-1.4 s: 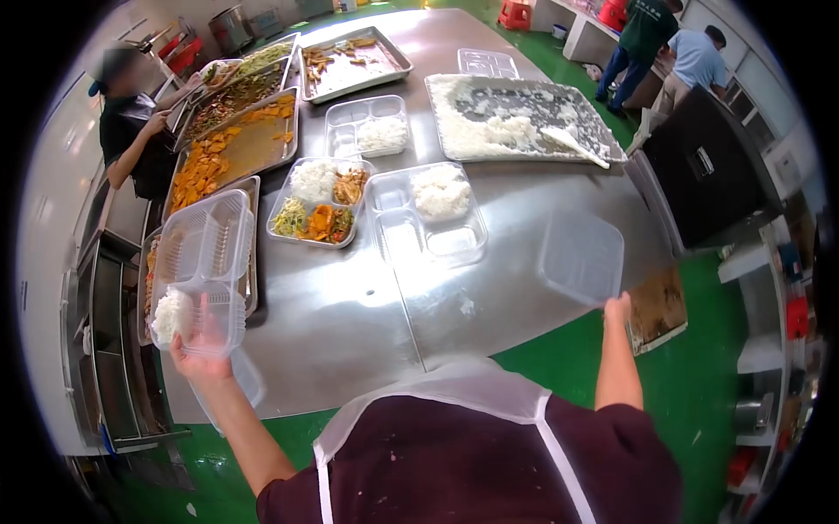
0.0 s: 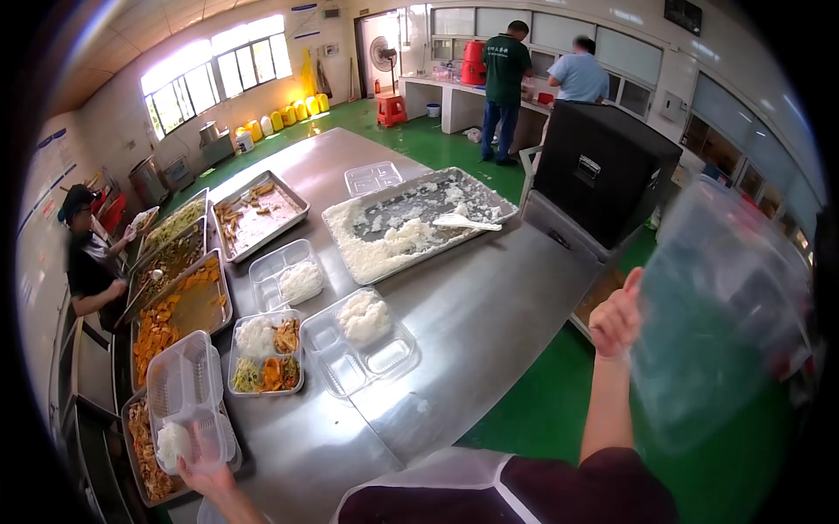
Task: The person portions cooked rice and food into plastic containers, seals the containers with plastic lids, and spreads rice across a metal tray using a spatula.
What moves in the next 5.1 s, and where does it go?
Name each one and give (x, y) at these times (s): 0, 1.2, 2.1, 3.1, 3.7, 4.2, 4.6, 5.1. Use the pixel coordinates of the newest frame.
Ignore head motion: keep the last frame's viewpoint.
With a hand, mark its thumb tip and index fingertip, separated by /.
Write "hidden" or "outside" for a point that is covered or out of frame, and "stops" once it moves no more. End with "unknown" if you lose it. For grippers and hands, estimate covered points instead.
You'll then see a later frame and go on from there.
clear compartment container with rice: (187, 403) (185, 382) (165, 387) (181, 388) (184, 392) (186, 390) (177, 382) (159, 373)
clear plastic lid: (718, 312) (493, 308) (476, 314) (482, 296) (478, 299) (477, 300) (477, 301) (491, 300)
left hand: (177, 453)/(181, 430) (165, 434)/(171, 406) (148, 432)/(152, 411) (162, 433)/(167, 414) (165, 436)/(171, 417) (166, 434)/(172, 415) (156, 423)/(162, 406) (137, 411)/(142, 394)
right hand: (594, 292)/(588, 270) (559, 305)/(554, 288) (550, 307)/(543, 287) (545, 300)/(540, 279) (545, 301)/(539, 283) (547, 300)/(542, 283) (543, 303)/(538, 286) (551, 302)/(547, 284)

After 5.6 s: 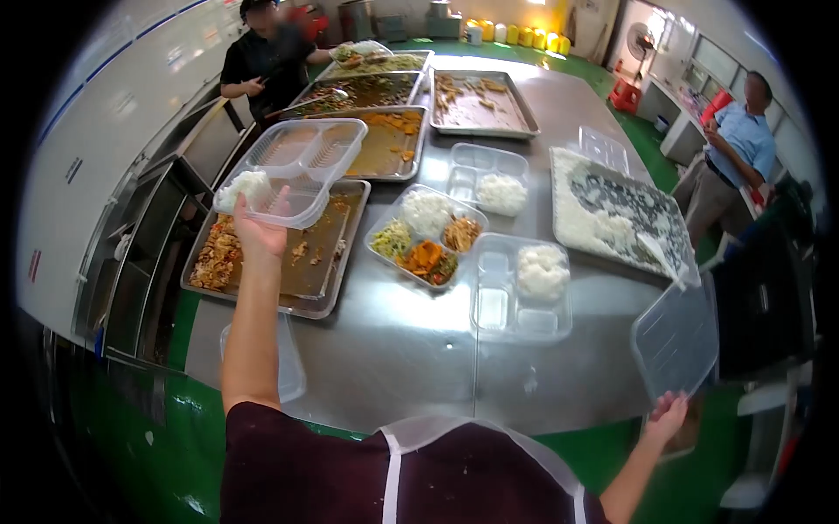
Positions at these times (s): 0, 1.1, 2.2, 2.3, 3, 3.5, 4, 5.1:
clear compartment container with rice: (292, 170) (238, 208) stops
clear plastic lid: (676, 338) (626, 343) (626, 343) (626, 343) (626, 343) (630, 380) (529, 363) (407, 358)
meal container with rice, meat and vegetables: (362, 55) (301, 194) (403, 368) (408, 365) stops
left hand: (239, 191)/(257, 179) (190, 180)/(219, 177) (345, 348)/(345, 337) (341, 347)/(344, 338) (341, 404)/(338, 389) (381, 414)/(381, 398) (434, 411)/(437, 393) (354, 409)/(349, 399)
right hand: (682, 395)/(683, 390) (349, 161)/(335, 174) (452, 343)/(454, 335) (480, 360)/(481, 347) (650, 418)/(647, 418) (650, 419)/(651, 417) (620, 359)/(614, 344) (464, 398)/(470, 394)

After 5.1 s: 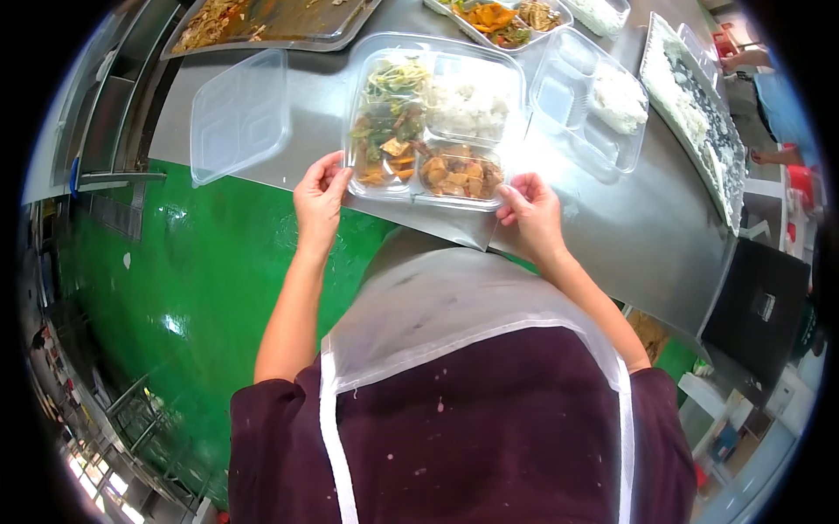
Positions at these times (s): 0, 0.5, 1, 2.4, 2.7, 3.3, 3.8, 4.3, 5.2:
clear plastic lid: (435, 121) (435, 122) (405, 169) (402, 169) (396, 159) (392, 136) (411, 149) stops
meal container with rice, meat and vegetables: (433, 128) (433, 128) (405, 172) (402, 171) (396, 163) (392, 139) (409, 151) stops
clear plastic lid: (241, 115) (241, 115) (241, 115) (241, 115) (241, 115) (241, 115) (194, 97) (628, 93) (605, 301)
clear plastic lid: (241, 115) (241, 115) (241, 115) (241, 115) (241, 115) (241, 115) (194, 97) (628, 93) (605, 301)
left hand: (348, 171)/(344, 156) (345, 163)/(348, 164) (368, 138)/(363, 105) (332, 79)/(325, 91) (318, 137)/(314, 143) (186, 151)/(168, 157) (135, 163)/(142, 163) (546, 0)/(537, 18) (630, 366)/(626, 345)
right hand: (503, 189)/(510, 186) (499, 185)/(499, 193) (480, 201)/(484, 213) (485, 207)/(483, 226) (488, 201)/(480, 218) (459, 152)/(465, 105) (509, 143)/(503, 112) (721, 224)/(714, 226) (641, 346)/(628, 344)

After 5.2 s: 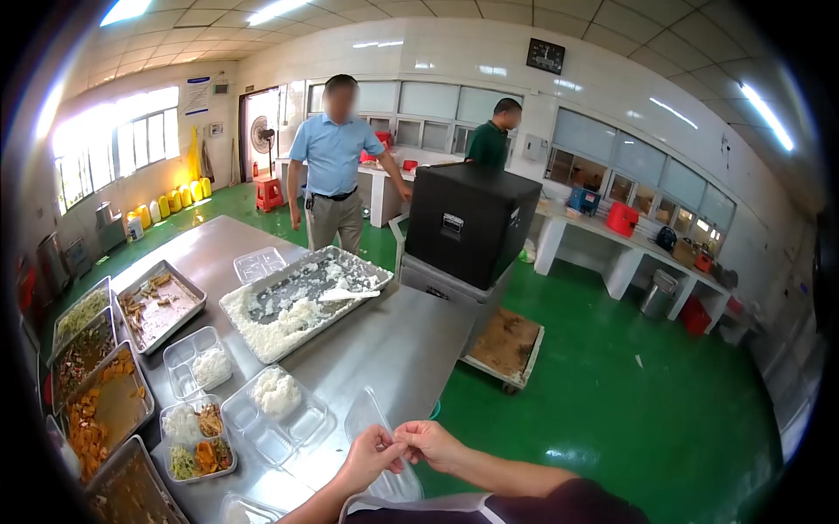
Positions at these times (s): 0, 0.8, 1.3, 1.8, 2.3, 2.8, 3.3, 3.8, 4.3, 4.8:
clear plastic lid: (380, 445) (373, 446) (336, 444) (305, 431) (364, 400) (382, 412) (381, 408) (370, 412) (364, 413) (360, 418)
clear plastic lid: (380, 445) (374, 442) (340, 436) (314, 423) (372, 396) (386, 408) (384, 404) (373, 406) (368, 405) (364, 409)
left hand: (402, 444)/(391, 445) (404, 435)/(389, 437) (319, 414)/(317, 417) (238, 392)/(252, 387) (410, 397)/(406, 403) (405, 397)/(403, 405) (407, 405)/(403, 413) (397, 409)/(395, 414) (387, 407)/(390, 417) (384, 416)/(382, 428)
right hand: (395, 432)/(395, 440) (394, 425)/(393, 434) (366, 413)/(363, 417) (401, 406)/(400, 401) (410, 398)/(408, 402) (414, 390)/(410, 397) (413, 392)/(407, 403) (401, 398)/(398, 407) (395, 402)/(393, 410) (389, 414)/(387, 418)

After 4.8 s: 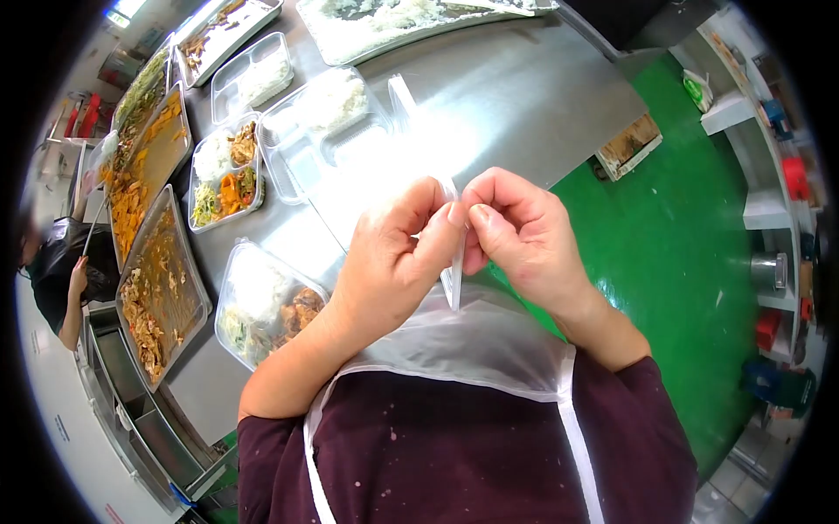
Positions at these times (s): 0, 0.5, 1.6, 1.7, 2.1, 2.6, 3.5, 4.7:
clear plastic lid: (426, 177) (434, 165) (550, 110) (555, 113) (531, 108) (445, 132) (516, 88) (383, 116)
clear plastic lid: (426, 177) (439, 162) (145, 384) (177, 397) (217, 385) stops
meal container with rice, pumpkin, sprouts and meat: (225, 172) (225, 172) (225, 172) (225, 172) (225, 172) (225, 172) (225, 172) (324, 154)
clear compartment container with rice: (323, 131) (323, 131) (323, 131) (323, 131) (323, 131) (323, 131) (468, 87) (504, 65)
left hand: (457, 212)/(444, 233) (391, 261)/(393, 256) (176, 450)/(185, 457) (203, 441)/(207, 448) (239, 395)/(229, 393) (178, 209)/(173, 212) (432, 137)/(423, 139) (271, 169)/(276, 163)
right hand: (472, 212)/(463, 219) (410, 268)/(415, 260) (617, 129)/(603, 121) (603, 126)/(592, 120) (563, 92)/(551, 98) (484, 120)/(471, 128) (568, 97)/(561, 100) (444, 66)/(439, 76)

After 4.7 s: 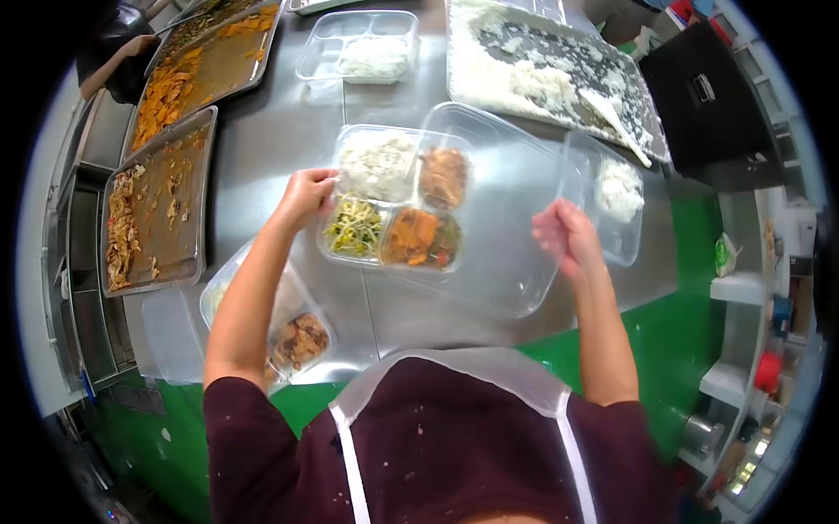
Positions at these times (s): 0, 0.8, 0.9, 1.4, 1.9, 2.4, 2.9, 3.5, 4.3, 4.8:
clear plastic lid: (478, 210) (483, 268) (482, 273) (487, 249) (461, 264) (463, 251) (460, 250) (455, 250) (468, 319) (463, 307)
meal container with rice, pumpkin, sprouts and meat: (396, 199) (455, 247) (455, 247) (455, 247) (455, 247) (455, 247) (455, 247) (455, 247) (464, 315) (461, 303)
left hand: (334, 181)/(340, 174) (413, 311)/(417, 307) (417, 317)/(422, 314) (400, 295)/(399, 281) (369, 291)/(364, 276) (380, 275)/(373, 260) (381, 272)/(374, 259) (375, 274)/(370, 265) (455, 302)/(454, 267) (459, 296)/(453, 263)
right hand: (562, 203)/(552, 209) (578, 151)/(590, 109) (574, 194)/(581, 168) (536, 289)/(535, 288) (495, 341)/(501, 337) (505, 318)/(514, 310) (505, 312)/(506, 312) (504, 313)/(503, 316) (528, 329)/(532, 339) (481, 211)/(487, 210)

